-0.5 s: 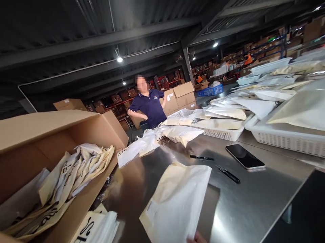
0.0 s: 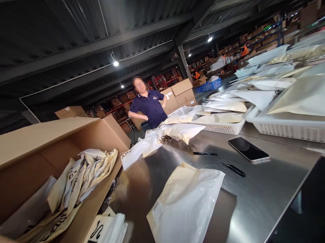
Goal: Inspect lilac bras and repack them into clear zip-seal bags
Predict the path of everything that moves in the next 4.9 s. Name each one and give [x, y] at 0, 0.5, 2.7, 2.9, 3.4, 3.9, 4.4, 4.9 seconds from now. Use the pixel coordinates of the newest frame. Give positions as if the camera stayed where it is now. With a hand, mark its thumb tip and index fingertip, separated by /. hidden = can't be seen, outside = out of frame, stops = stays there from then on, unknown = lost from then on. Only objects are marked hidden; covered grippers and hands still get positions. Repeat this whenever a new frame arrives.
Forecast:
cream and clear zip-seal bag: hidden [183, 212] [178, 208] [171, 201] [195, 209] [189, 210] stops
lilac bra with tags: hidden hidden [188, 221] [199, 220] [180, 161] [180, 196] [179, 196] [183, 165]

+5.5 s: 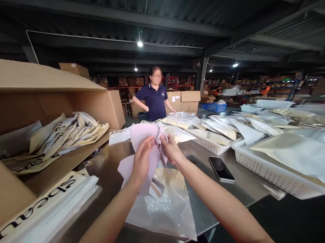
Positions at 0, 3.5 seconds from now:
lilac bra with tags: [145, 152] [148, 178]
left hand: [150, 145]/[153, 144] [94, 148]/[101, 143]

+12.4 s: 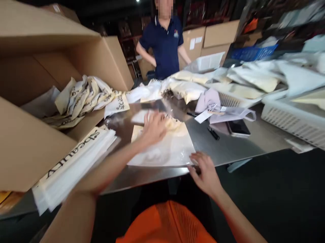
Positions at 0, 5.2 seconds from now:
cream and clear zip-seal bag: [162, 143] [131, 160]
left hand: [160, 130]/[159, 128] [115, 151]/[110, 142]
right hand: [190, 166]/[189, 159] [166, 193]/[160, 185]

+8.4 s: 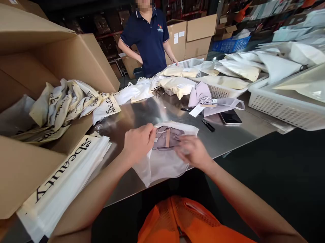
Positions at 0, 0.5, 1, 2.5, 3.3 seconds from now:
cream and clear zip-seal bag: [164, 154] [154, 135] [157, 146] [168, 153] [168, 153]
lilac bra with tags: [168, 138] [165, 143] [206, 92] [148, 149] [163, 142]
left hand: [152, 129]/[149, 134] [143, 127]/[140, 130] [162, 163]/[161, 164] [115, 132]/[119, 138] unknown
right hand: [176, 143]/[176, 136] [194, 136]/[186, 132] [219, 117]/[202, 113] [195, 98]/[191, 104] [181, 142]/[168, 136]

